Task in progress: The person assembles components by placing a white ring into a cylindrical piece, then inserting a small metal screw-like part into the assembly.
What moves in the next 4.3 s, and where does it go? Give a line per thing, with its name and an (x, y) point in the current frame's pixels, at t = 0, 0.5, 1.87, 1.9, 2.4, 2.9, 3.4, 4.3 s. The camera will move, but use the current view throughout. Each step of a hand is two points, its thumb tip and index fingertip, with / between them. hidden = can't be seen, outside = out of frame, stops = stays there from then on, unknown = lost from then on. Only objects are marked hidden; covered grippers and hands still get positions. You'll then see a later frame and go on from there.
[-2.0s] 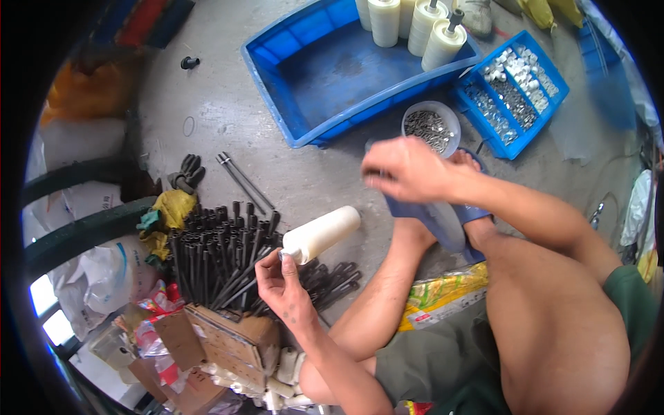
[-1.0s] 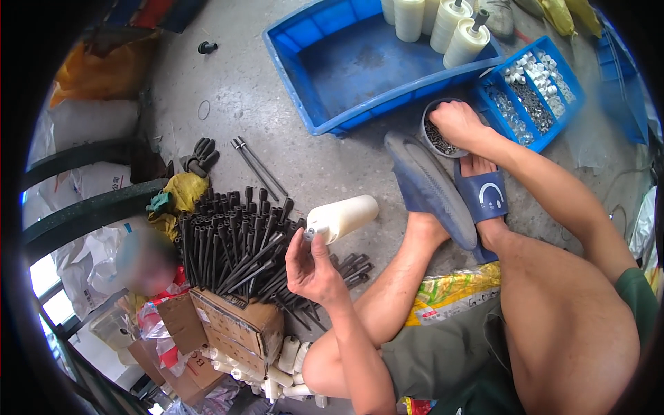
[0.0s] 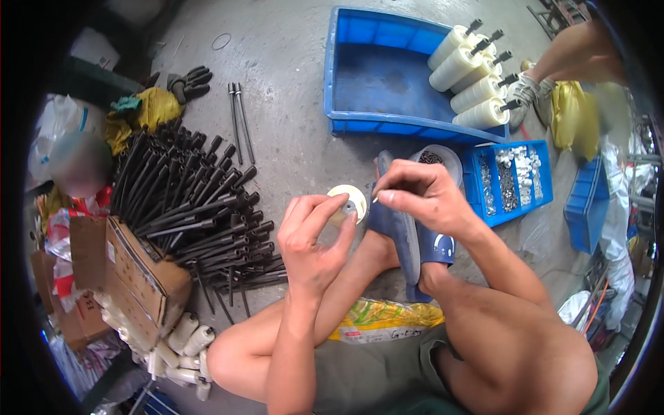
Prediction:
cream plastic roller with shaft: (347, 205) (343, 201) (353, 208) (355, 203) (369, 199) (282, 193) (277, 230) (308, 206)
small metal screw: (375, 199) (352, 204) hidden hidden hidden hidden hidden hidden
left hand: (347, 216)/(343, 195) (350, 215)/(346, 195) (364, 210)/(354, 188) (367, 210)/(357, 189) (379, 199)/(373, 184) (170, 188)/(189, 160) (195, 240)/(168, 141) (300, 211)/(279, 154)
right hand: (382, 198)/(377, 197) (361, 203)/(358, 193) (365, 207)/(367, 194) (365, 206)/(367, 193) (373, 185)/(394, 187) (368, 223)/(350, 209) (360, 284)/(355, 278) (356, 265)/(357, 263)

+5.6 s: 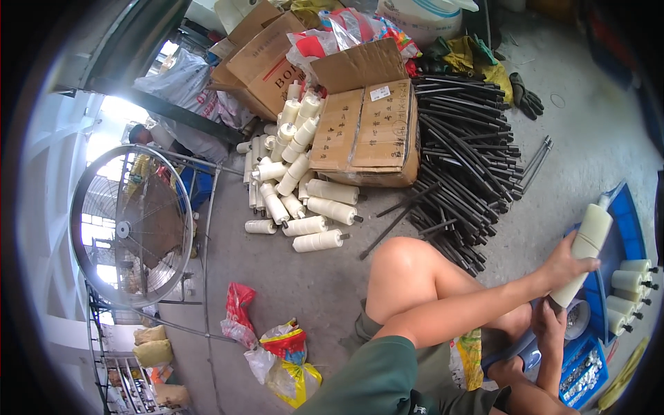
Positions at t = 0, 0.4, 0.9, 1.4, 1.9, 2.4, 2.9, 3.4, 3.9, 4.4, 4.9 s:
cream plastic roller with shaft: (582, 254) (475, 194) hidden hidden hidden hidden hidden hidden hidden hidden hidden
cream plastic roller with shaft: (627, 280) (627, 280) (627, 280) (627, 280) (617, 260) (612, 259) (558, 289) (552, 282) (555, 287) (561, 286) (568, 289)
left hand: (597, 262)/(591, 240) (472, 178)/(476, 182) (572, 247)/(571, 246) (634, 281)/(644, 267) (623, 257)/(628, 233) (574, 226)/(570, 236) (552, 282)/(560, 274) (547, 277)/(548, 268) (546, 290)/(555, 274) (554, 299)/(568, 281) (556, 306)/(572, 275)
right hand: (545, 300)/(539, 306) (573, 290)/(565, 289) (577, 303)/(572, 303) (613, 289)/(611, 280) (610, 276)/(605, 272) (634, 270)/(630, 268) (572, 311)/(579, 304) (558, 397)/(561, 396) (573, 384)/(574, 386) (569, 299)/(571, 297) (569, 301)/(575, 297)

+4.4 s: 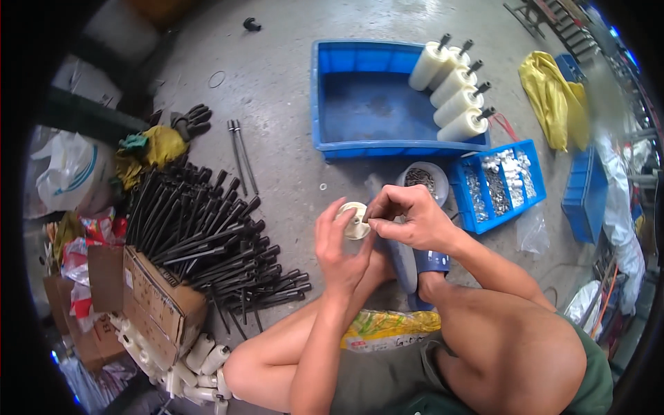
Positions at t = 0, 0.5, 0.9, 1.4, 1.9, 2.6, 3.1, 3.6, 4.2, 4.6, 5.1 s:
cream plastic roller with shaft: (354, 221) (359, 219) (338, 221) hidden hidden hidden (345, 229) (338, 227) (342, 229) (345, 227) (352, 227)
white plastic ring: hidden hidden hidden hidden hidden hidden hidden hidden hidden (524, 180) (499, 164)
small metal washer: (323, 187) (323, 187) (286, 235) hidden hidden hidden hidden hidden hidden hidden hidden
left hand: (370, 229)/(354, 209) (377, 232)/(350, 199) (287, 238)/(277, 235) (316, 206)/(312, 200) (341, 220)/(336, 212) (333, 241)/(324, 237) (342, 241)/(333, 231) (330, 235)/(321, 228) (337, 238)/(328, 230) (336, 235)/(330, 227) (359, 236)/(344, 224)
right hand: (372, 224)/(373, 216) (375, 223)/(373, 216) (341, 232)/(344, 217) (338, 225)/(343, 211) (376, 220)/(374, 199) (503, 178)/(500, 164) (510, 182)/(507, 169) (510, 182)/(507, 169) (508, 181)/(508, 175) (520, 182)/(526, 176) (495, 167)/(497, 152)

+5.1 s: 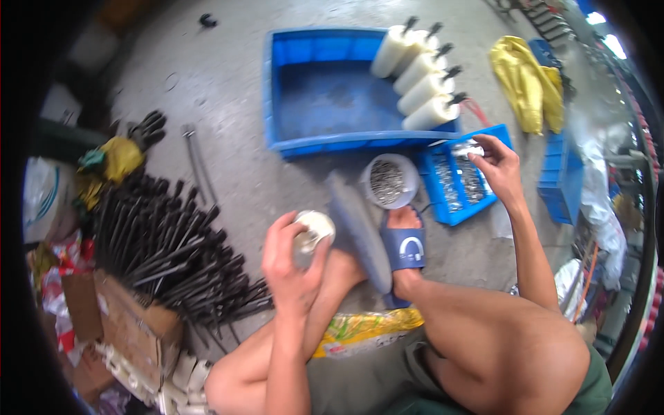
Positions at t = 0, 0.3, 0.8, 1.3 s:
cream plastic roller with shaft: (312, 231) (316, 227) (311, 216) (296, 227)
white plastic ring: (474, 151) (331, 230) (303, 232) (279, 233)
left hand: (322, 239)/(304, 227) (323, 234)/(310, 219) (320, 232)/(313, 214) (290, 233)/(271, 210)
right hand: (470, 155)/(472, 139) (337, 239)/(325, 222) (334, 229)/(335, 219) (345, 200)/(343, 175)

